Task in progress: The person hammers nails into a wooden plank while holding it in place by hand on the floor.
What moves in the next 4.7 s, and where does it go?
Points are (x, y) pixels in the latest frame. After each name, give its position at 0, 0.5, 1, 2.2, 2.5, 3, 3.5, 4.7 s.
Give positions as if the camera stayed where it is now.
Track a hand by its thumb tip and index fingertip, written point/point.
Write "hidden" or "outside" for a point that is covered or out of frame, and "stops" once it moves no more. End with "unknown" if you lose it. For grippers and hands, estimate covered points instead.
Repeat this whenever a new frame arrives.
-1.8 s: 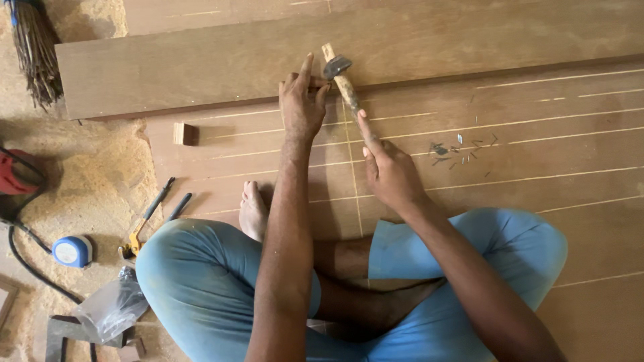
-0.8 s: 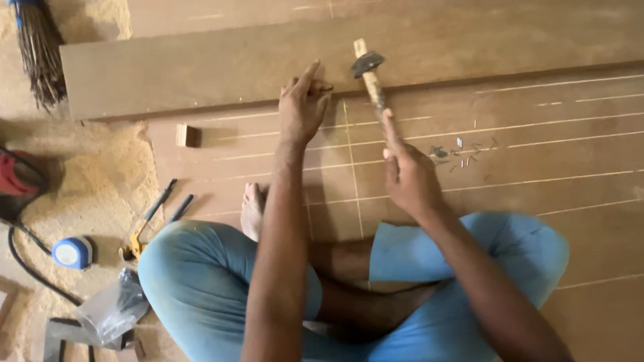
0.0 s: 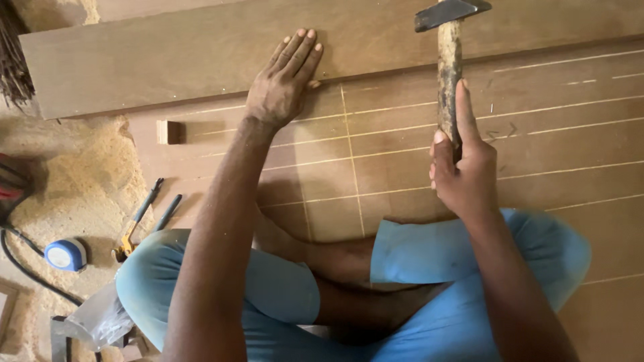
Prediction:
wooden-handled hammer: (450, 80) (423, 87) (344, 101) (356, 102) (374, 88) (355, 101) (357, 110) (410, 83)
left hand: (319, 82)/(319, 45) (324, 87)/(296, 26) (324, 89)/(283, 33) (328, 88)/(288, 30) (325, 87)/(288, 34) (314, 83)/(293, 36) (317, 90)/(291, 36) (299, 85)/(295, 38)
right hand: (438, 135)/(464, 84) (418, 143)/(437, 92) (362, 154)/(354, 111) (362, 156)/(360, 114) (380, 146)/(384, 103) (367, 154)/(364, 115) (366, 154)/(364, 116) (410, 132)/(425, 80)

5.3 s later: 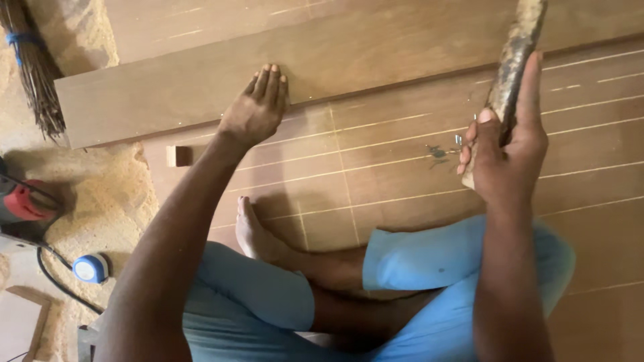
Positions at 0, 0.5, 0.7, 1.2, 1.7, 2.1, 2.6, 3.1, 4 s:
wooden-handled hammer: (515, 65) (620, 76) (627, 72) (620, 68) (611, 69) (600, 66) (591, 70) (588, 73) (518, 65)
small metal nail: hidden hidden hidden (451, 150) (354, 89) (306, 88) (332, 84) (360, 80) (358, 78)
left hand: (278, 102)/(279, 76) (434, 157)/(439, 144) (448, 162)/(452, 149) (439, 162)/(452, 140) (355, 90)/(355, 85) (304, 80)/(304, 74) (344, 122)/(348, 115) (359, 76)/(365, 73) (360, 80)/(356, 52)
right hand: (485, 113)/(534, 67) (574, 105)/outside (577, 103)/outside (569, 104)/outside (565, 104)/(640, 61) (558, 102)/(635, 59) (552, 100)/(625, 58) (555, 100)/(622, 58) (489, 110)/(538, 55)

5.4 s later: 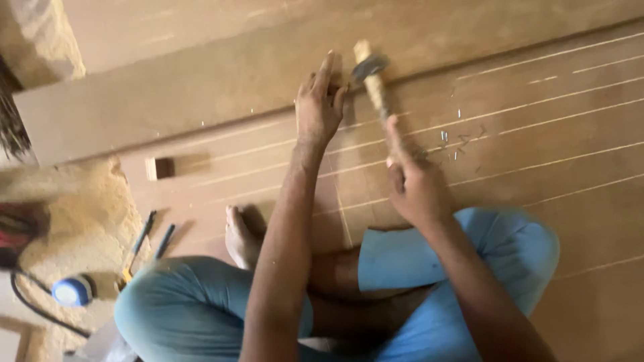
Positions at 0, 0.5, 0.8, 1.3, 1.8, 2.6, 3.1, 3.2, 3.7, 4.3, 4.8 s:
wooden-handled hammer: (383, 111) (489, 72) (533, 83) (542, 149) stops
long wooden plank: (322, 48) (322, 48) (322, 48) (375, 53) (361, 43) (357, 44) (352, 44) stops
small metal nail: (338, 88) (354, 78) stops
left hand: (344, 89)/(330, 48) (347, 87)/(340, 50) (350, 84)/(345, 47) (409, 11)/outside (470, 1)/outside outside outside outside outside (481, 64)/outside (482, 61)/outside
right hand: (390, 159)/(394, 113) (465, 123)/(502, 74) (498, 129)/(549, 94) (454, 123)/(499, 105) (411, 86)/(488, 61) (421, 81)/(498, 58) (520, 64)/(511, 66) (532, 60)/(525, 56) (504, 56)/(546, 42) (498, 72)/(533, 48) (500, 74)/(532, 53)

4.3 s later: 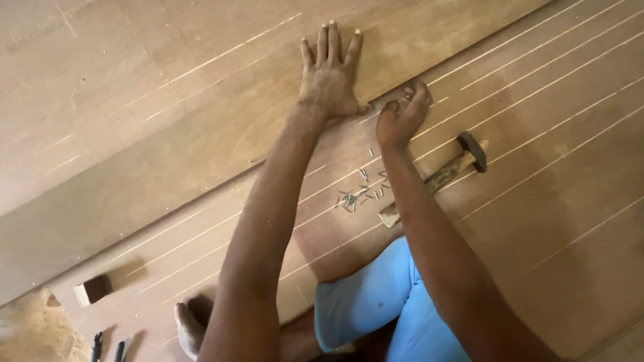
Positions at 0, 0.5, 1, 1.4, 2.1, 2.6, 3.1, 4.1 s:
left hand: (369, 111)/(354, 28) (369, 109)/(352, 32) (370, 110)/(354, 33) (369, 108)/(354, 49) (368, 111)/(355, 49) (370, 114)/(357, 52) (369, 107)/(356, 34) (371, 104)/(367, 28)
right hand: (396, 106)/(416, 80) (399, 106)/(418, 83) (399, 108)/(416, 86) (381, 124)/(397, 103) (274, 163)/(265, 138) (273, 162)/(263, 141) (412, 100)/(407, 99) (432, 67)/(434, 93)

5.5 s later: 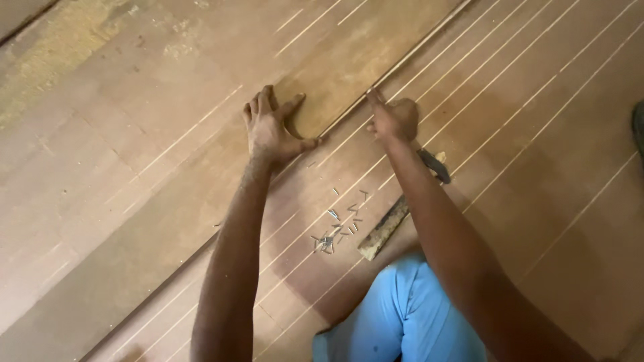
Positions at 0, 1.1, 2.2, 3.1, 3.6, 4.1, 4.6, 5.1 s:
left hand: (318, 145)/(301, 97) (322, 144)/(303, 100) (301, 116)/(297, 100) (215, 244)/(194, 221) (225, 229)/(200, 212) (222, 233)/(187, 206) (223, 233)/(169, 202) (218, 232)/(181, 204)
right hand: (368, 88)/(379, 115) (370, 88)/(377, 109) (310, 150)/(310, 99) (302, 153)/(302, 110) (303, 152)/(300, 110) (302, 150)/(301, 108) (310, 150)/(304, 110) (384, 179)/(418, 164)

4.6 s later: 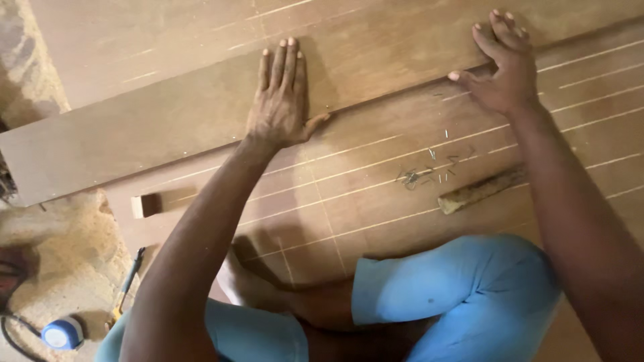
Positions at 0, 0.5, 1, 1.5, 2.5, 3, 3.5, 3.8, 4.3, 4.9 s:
wooden-handled hammer: (503, 180) (503, 180) (516, 191) stops
left hand: (329, 114)/(295, 51) (323, 111)/(304, 62) (318, 111)/(301, 59) (319, 119)/(292, 50) (318, 114)/(295, 44) (318, 110)/(295, 43) (317, 113)/(299, 42) (319, 113)/(299, 42) (320, 107)/(296, 38) (327, 111)/(303, 36)
right hand: (453, 78)/(475, 29) (502, 147)/(542, 151) (521, 167)/(525, 174) (461, 110)/(484, 114) (474, 77)/outside (468, 80)/outside (468, 77)/outside (468, 78)/outside (352, 110)/(343, 62) (351, 105)/(349, 60)

